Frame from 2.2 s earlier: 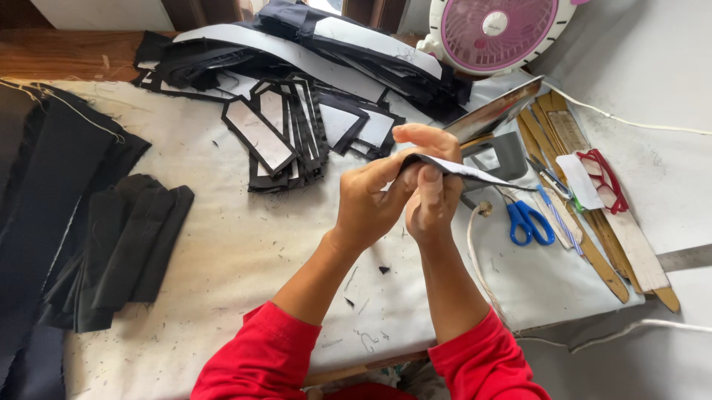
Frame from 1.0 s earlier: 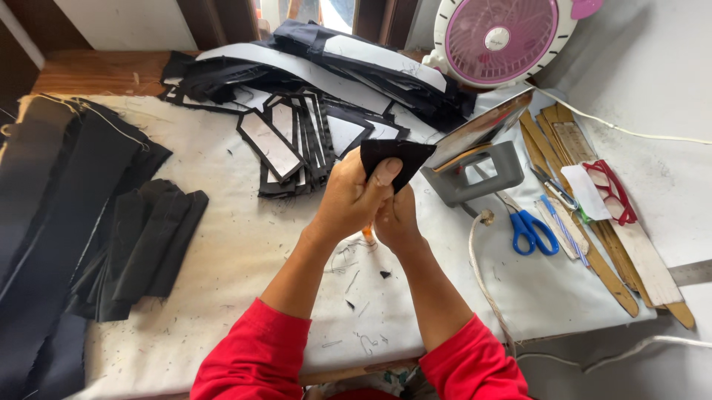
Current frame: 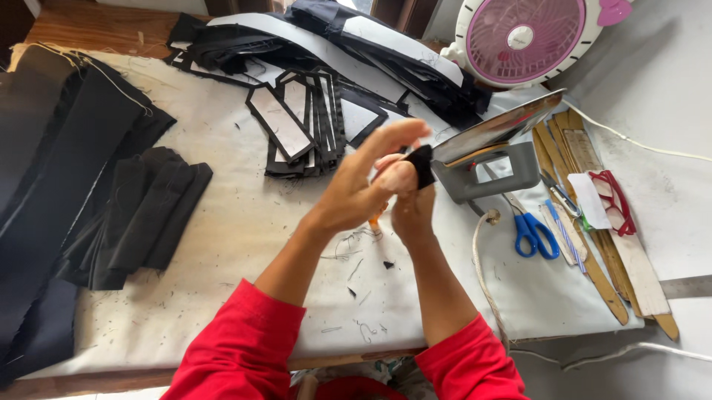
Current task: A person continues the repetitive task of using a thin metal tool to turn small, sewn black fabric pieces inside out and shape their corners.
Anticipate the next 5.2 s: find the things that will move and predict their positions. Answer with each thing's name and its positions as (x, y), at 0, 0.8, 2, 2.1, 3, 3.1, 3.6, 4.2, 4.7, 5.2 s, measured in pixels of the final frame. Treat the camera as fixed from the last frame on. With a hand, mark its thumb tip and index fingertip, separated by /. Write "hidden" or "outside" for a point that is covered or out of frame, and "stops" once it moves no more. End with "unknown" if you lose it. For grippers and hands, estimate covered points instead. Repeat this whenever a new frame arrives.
black sewn fabric tab: (418, 168) (338, 155) (305, 153) (293, 147) (338, 176) (286, 160) (338, 179) (343, 170) (338, 171) (344, 172)
orange-handled thin metal tool: (374, 219) hidden (332, 197) (333, 194) (334, 218) stops
left hand: (415, 174)/(426, 128) (367, 181)/(369, 180) (294, 138)/(306, 130) (272, 137)/(288, 125) (334, 150)/(334, 158) (262, 131)/(272, 139) (335, 149)/(329, 162) (336, 148)/(331, 162) (319, 149)/(321, 160) (333, 149)/(332, 162)
right hand: (405, 182)/(381, 185) (365, 214)/(364, 207) (344, 209)/(333, 212) (350, 206)/(338, 211) (358, 213)/(352, 232) (357, 230)/(353, 246) (362, 224)/(356, 232) (355, 210)/(352, 211) (361, 206)/(357, 212) (355, 198)/(353, 198)

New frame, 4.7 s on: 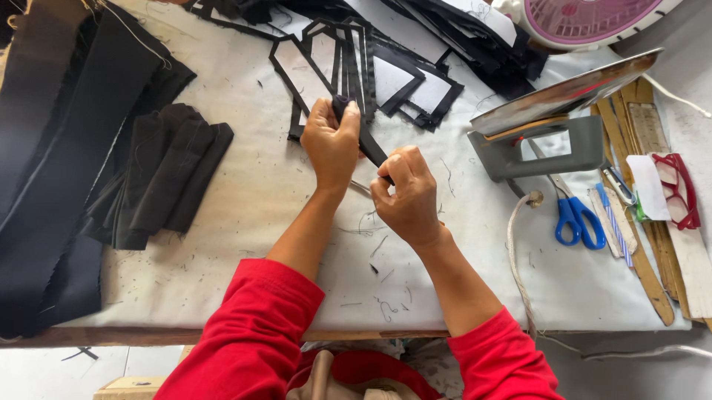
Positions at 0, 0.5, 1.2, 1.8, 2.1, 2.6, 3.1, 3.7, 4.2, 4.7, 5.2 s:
black sewn fabric tab: (365, 138) (372, 139) (357, 134) (355, 135) (335, 125) (374, 136) (367, 138) (375, 191) (354, 116) (340, 95) (361, 104)
left hand: (346, 112)/(347, 125) (361, 113)/(360, 127) (332, 99)/(331, 107) (350, 90)/(333, 112) (307, 79)/(306, 83) (353, 90)/(359, 88) (363, 94)/(362, 93) (403, 167)/(409, 160) (405, 126)/(418, 118) (384, 115)/(386, 108) (397, 124)/(397, 134)
right hand: (388, 178)/(384, 184) (382, 170)/(381, 169) (357, 190)/(386, 167) (373, 182)/(380, 172) (383, 195)/(392, 192) (381, 176)/(371, 181) (375, 180)/(369, 183) (422, 152)/(417, 155) (431, 154)/(423, 158) (412, 161)/(408, 162) (425, 166)/(424, 166)

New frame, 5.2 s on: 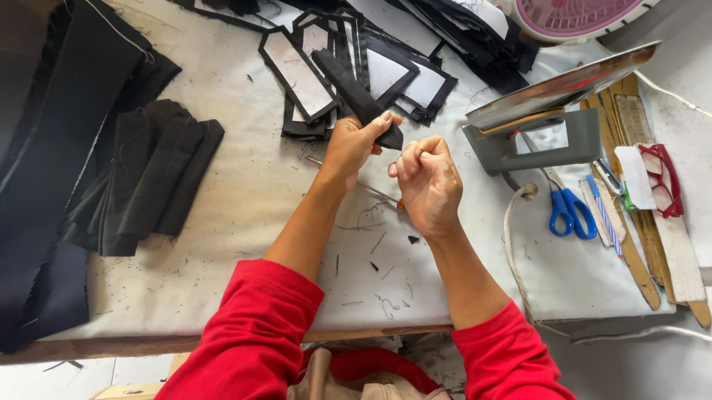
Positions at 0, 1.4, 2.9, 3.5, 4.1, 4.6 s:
black sewn fabric tab: (357, 98) (272, 85) (370, 87) (344, 108) (356, 114) (357, 118)
orange-handled thin metal tool: (376, 192) (372, 160) (412, 156) (396, 168) (404, 167) (409, 167)
left hand: (395, 118)/(394, 128) (274, 72)/(263, 62) (360, 80)/(376, 64) (316, 66)/(330, 57) (341, 78)/(353, 79) (347, 81)/(354, 88)
right hand: (424, 160)/(423, 160) (395, 179)/(398, 187) (403, 161)/(404, 158) (389, 174)/(395, 171) (397, 169)/(399, 169) (401, 170)/(403, 168)

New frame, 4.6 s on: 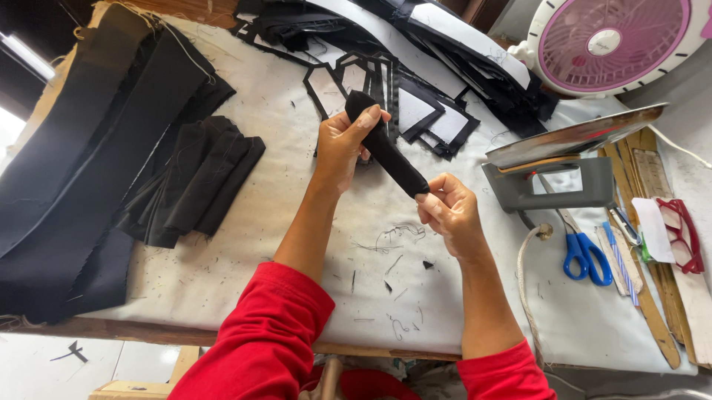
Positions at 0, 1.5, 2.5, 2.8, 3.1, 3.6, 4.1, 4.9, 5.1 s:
black sewn fabric tab: (385, 148) (386, 139) (387, 151) (391, 158) (386, 158) (381, 145) (294, 113) (409, 211) (404, 215)
orange-handled thin metal tool: (429, 194) (428, 192) (432, 195) (437, 199) (428, 197) (427, 194) (416, 154) (398, 151) (401, 153)
left hand: (379, 115)/(385, 122) (371, 109)/(383, 106) (388, 121)/(389, 127) (396, 135)/(390, 140) (391, 134)/(386, 139) (372, 109)/(381, 110) (252, 92)/(259, 89) (436, 196)/(429, 195) (439, 202)/(435, 198)
right hand: (420, 199)/(423, 197) (416, 197)/(420, 200) (421, 202)/(426, 200) (436, 205)/(439, 202) (428, 204)/(430, 202) (423, 200)/(425, 198) (431, 191)/(441, 198) (447, 177)/(445, 183) (448, 179)/(447, 187)

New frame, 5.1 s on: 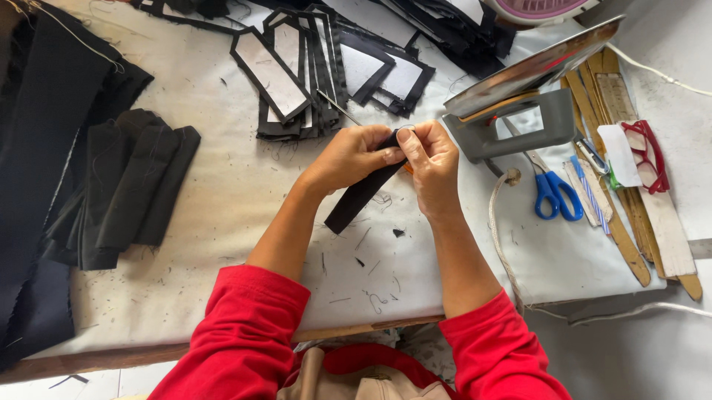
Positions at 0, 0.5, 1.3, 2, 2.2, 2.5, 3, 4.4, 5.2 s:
black sewn fabric tab: (365, 186) (354, 184) (374, 170) (120, 147) stops
orange-handled thin metal tool: (352, 118) (360, 129) (366, 133) (369, 135) (368, 132) (362, 129) (360, 125) hidden (330, 108)
black fabric tab with white interfacing: (270, 73) (270, 73) (270, 73) (270, 73) (270, 73) (270, 73) (270, 73) (354, 136) (363, 170)
left hand: (401, 164)/(396, 161) (387, 171)/(383, 178) (383, 192)/(376, 185) (93, 161)/(65, 144) (214, 120)/(222, 111) (333, 103)/(278, 73) (222, 84)/(216, 89) (318, 131)/(320, 124) (371, 147)/(360, 117)
right hand: (405, 139)/(407, 147) (389, 149)/(393, 159) (424, 133)/(415, 141) (394, 141)/(387, 140) (398, 145)/(389, 146) (389, 145)/(382, 150) (381, 147)/(377, 153) (418, 132)/(374, 144) (390, 140)/(395, 135)

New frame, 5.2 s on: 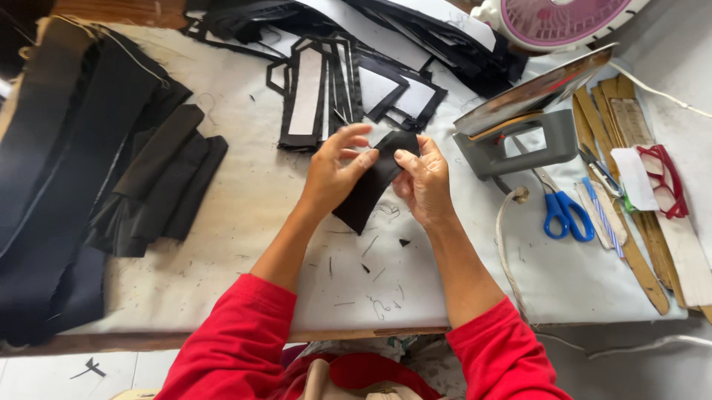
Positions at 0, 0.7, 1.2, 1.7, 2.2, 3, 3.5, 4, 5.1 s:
orange-handled thin metal tool: (345, 122) (361, 137) (355, 131) (361, 136) (356, 128) (351, 123) (360, 131) (357, 131) (347, 122)
black fabric tab with white interfacing: (375, 181) (363, 181) (379, 124) (378, 122) (393, 122) (377, 136) (375, 123) (381, 112) (368, 140)
left hand: (381, 159)/(372, 131) (358, 179)/(373, 172) (403, 174)/(386, 137) (374, 152)/(389, 148) (376, 160)/(386, 152) (366, 151)/(372, 145) (375, 158)/(377, 155) (379, 155)/(383, 148) (383, 161)/(380, 160)
right hand: (399, 153)/(404, 148) (409, 151)/(410, 155) (393, 162)/(397, 158) (396, 157)/(397, 150) (386, 161)/(400, 143) (396, 165)/(383, 152) (385, 159)/(386, 147) (390, 158)/(388, 147) (381, 163)/(384, 161)

